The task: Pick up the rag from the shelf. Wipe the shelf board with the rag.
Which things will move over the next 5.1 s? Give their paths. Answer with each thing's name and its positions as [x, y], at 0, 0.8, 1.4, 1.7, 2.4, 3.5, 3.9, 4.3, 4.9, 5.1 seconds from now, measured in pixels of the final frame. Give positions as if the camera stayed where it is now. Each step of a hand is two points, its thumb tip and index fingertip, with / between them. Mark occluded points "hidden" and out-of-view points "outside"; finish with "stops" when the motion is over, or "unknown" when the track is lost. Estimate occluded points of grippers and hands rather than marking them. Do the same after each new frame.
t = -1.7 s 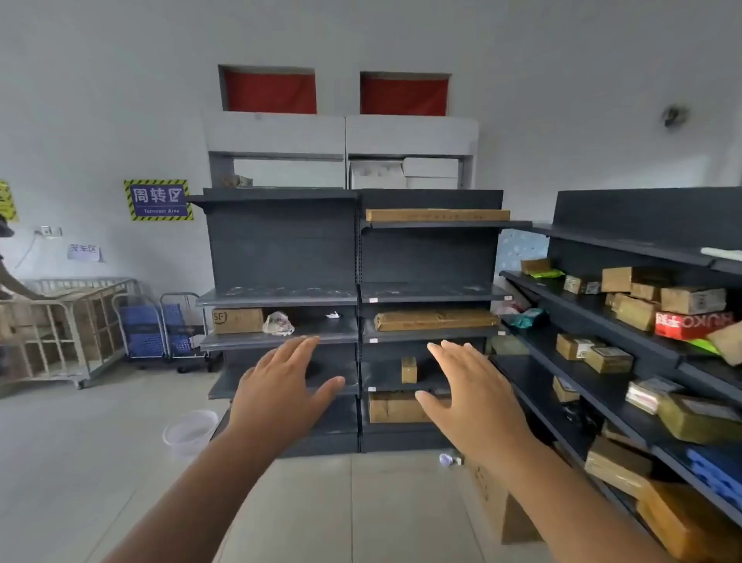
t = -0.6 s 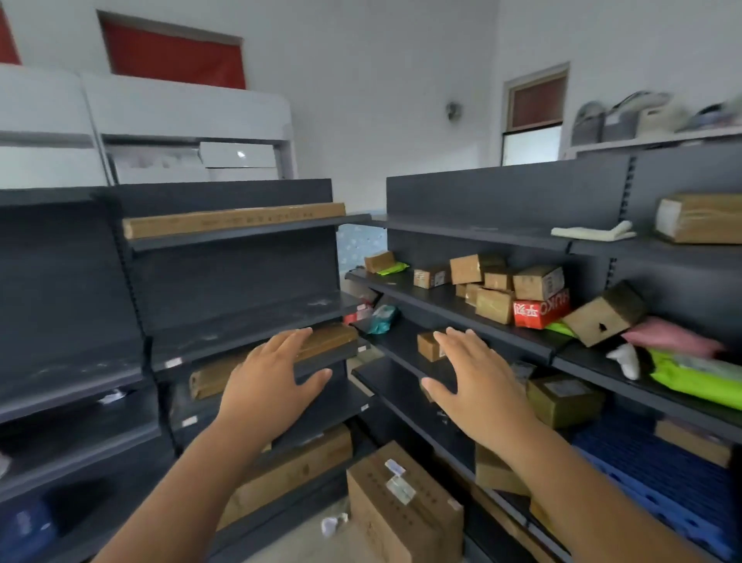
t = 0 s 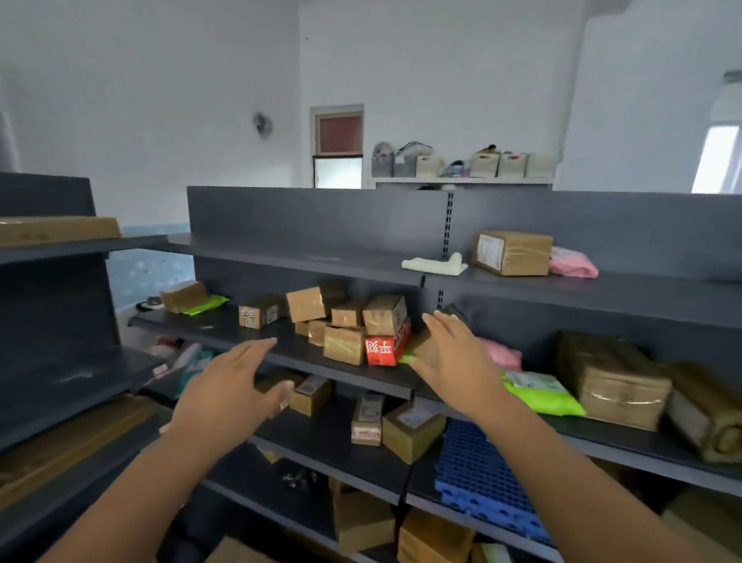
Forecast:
off-white cloth rag: [436, 266] [427, 265] [296, 299] [195, 356] [149, 355] [6, 367] [108, 353] outside [114, 333] [65, 359]
left hand: [292, 379]/[273, 331] [306, 323]/[296, 302] [246, 332]/[238, 321] [120, 386]/[102, 375] outside outside outside outside outside outside
right hand: [410, 359]/[427, 313] [405, 280]/[413, 267] [301, 280]/[296, 285] [197, 333]/[193, 339] [148, 336]/[148, 340] [27, 346]/[19, 352] [86, 363]/[96, 367] outside [105, 338]/[115, 342] [37, 373]/[46, 374]

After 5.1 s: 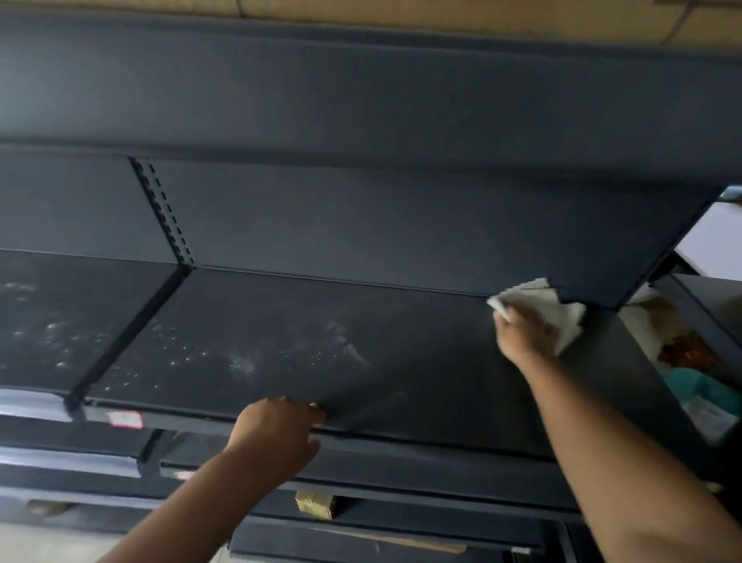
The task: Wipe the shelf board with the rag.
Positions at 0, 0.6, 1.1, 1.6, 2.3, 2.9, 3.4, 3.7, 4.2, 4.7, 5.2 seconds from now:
off-white cloth rag: [538, 311] [375, 279] [550, 387] [221, 328] [349, 371] [166, 303] [328, 316] [142, 279] [272, 252] [137, 259] [239, 314]
left hand: [322, 434]/[328, 410] [312, 432]/[321, 416] [237, 445]/[255, 410] [110, 427]/[131, 401] [120, 411]/[132, 401] [11, 397]/[32, 386] outside outside outside outside outside
right hand: [499, 312]/[504, 314] [406, 251]/[393, 260] [509, 384]/[514, 388] [235, 307]/[242, 314] [304, 385]/[313, 385] [193, 280]/[188, 281] [294, 313]/[309, 317] [119, 278]/[136, 281] [251, 253]/[271, 255] [128, 260]/[148, 262] [223, 300]/[253, 298]

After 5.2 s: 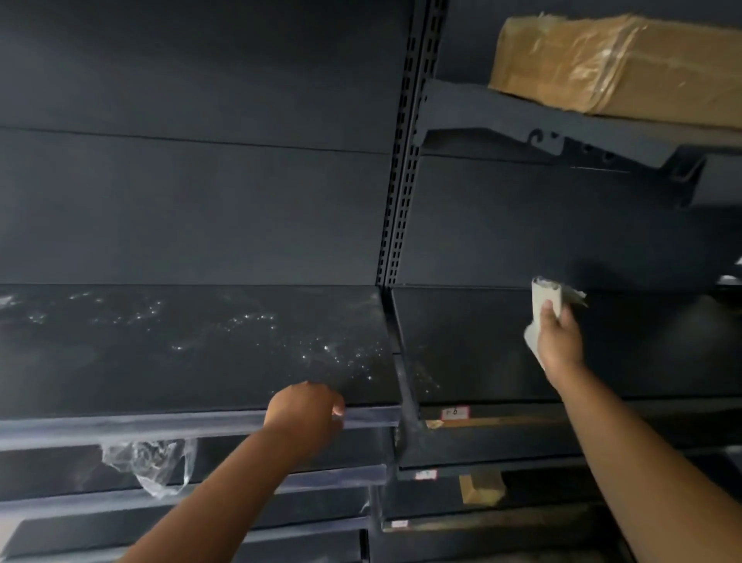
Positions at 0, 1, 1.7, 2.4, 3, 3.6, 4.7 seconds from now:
off-white cloth rag: [548, 313] [517, 317] [416, 314] [189, 338] [326, 354] [207, 307] [231, 291]
left hand: [338, 416]/[344, 407] [321, 412]/[340, 410] [271, 444]/[272, 394] [80, 413]/[97, 412] [72, 410]/[99, 412] [64, 415]/[87, 422] [80, 418]/[77, 422]
right hand: [545, 303]/[544, 301] [496, 327]/[491, 321] [435, 295]/[426, 299] [188, 336]/[193, 333] [293, 355]/[306, 349] [235, 286]/[230, 286] [252, 269]/[247, 271]

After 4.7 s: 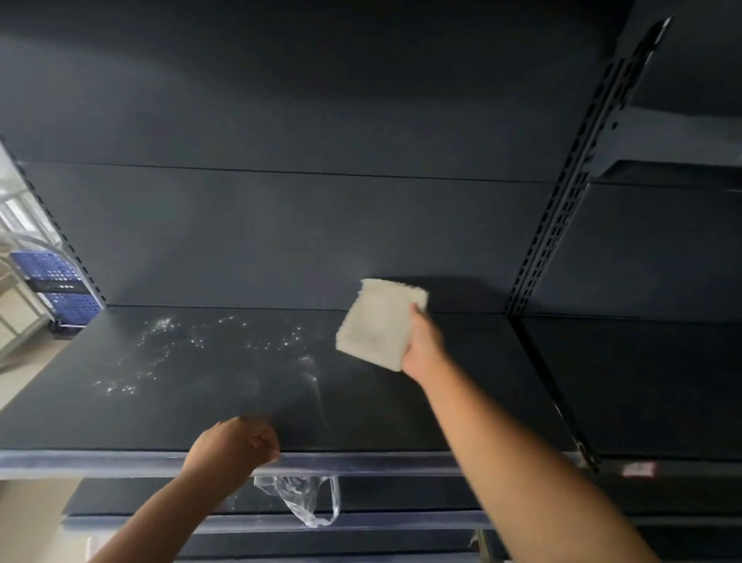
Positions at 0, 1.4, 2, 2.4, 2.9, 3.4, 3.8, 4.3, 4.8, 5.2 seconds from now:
off-white cloth rag: [381, 323] [480, 331] [217, 354] [257, 335] [283, 384] [139, 362] [377, 344] [111, 336] [298, 309] [239, 326]
left hand: [268, 452]/[272, 459] [271, 446]/[279, 447] [111, 448]/[117, 448] [93, 441]/[95, 442] [92, 449]/[89, 450] [59, 460]/[67, 455] [73, 454]/[80, 455] [79, 450]/[79, 452] [79, 455]/[75, 458] outside/[21, 461]
right hand: [406, 302]/[394, 303] [478, 313]/[476, 311] [187, 362]/[192, 358] [279, 311]/[281, 306] [248, 395]/[253, 391] [164, 335]/[165, 330] [355, 346]/[366, 338] [99, 336]/[106, 335] [300, 297]/[311, 290] [209, 333]/[214, 332]

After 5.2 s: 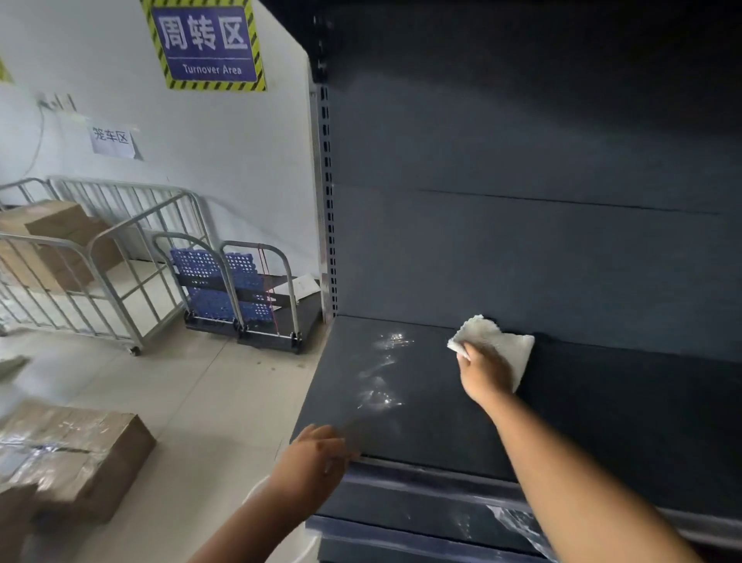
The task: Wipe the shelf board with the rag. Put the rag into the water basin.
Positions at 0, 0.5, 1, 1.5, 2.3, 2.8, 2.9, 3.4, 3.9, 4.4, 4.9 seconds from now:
off-white cloth rag: [493, 348] [340, 317] [472, 380] [274, 345] [379, 376] [238, 355] [229, 365] [190, 414] [190, 436] [189, 413] [242, 489]
left hand: [341, 455]/[353, 459] [298, 438]/[317, 441] [301, 434]/[320, 434] [279, 450]/[299, 454] [289, 440]/[305, 440] [235, 448]/[244, 446] [209, 410]/[226, 416] [174, 416]/[187, 399] [172, 431]/[169, 416] [168, 420]/[168, 380] [223, 492]/[228, 484]
right hand: [463, 351]/[459, 350] [366, 299]/[361, 301] [446, 385]/[450, 375] [297, 327]/[291, 326] [348, 393]/[351, 380] [265, 330]/[256, 331] [256, 335]/[247, 336] [213, 371]/[215, 380] [223, 435]/[218, 416] [210, 418]/[217, 406] [262, 501]/[259, 491]

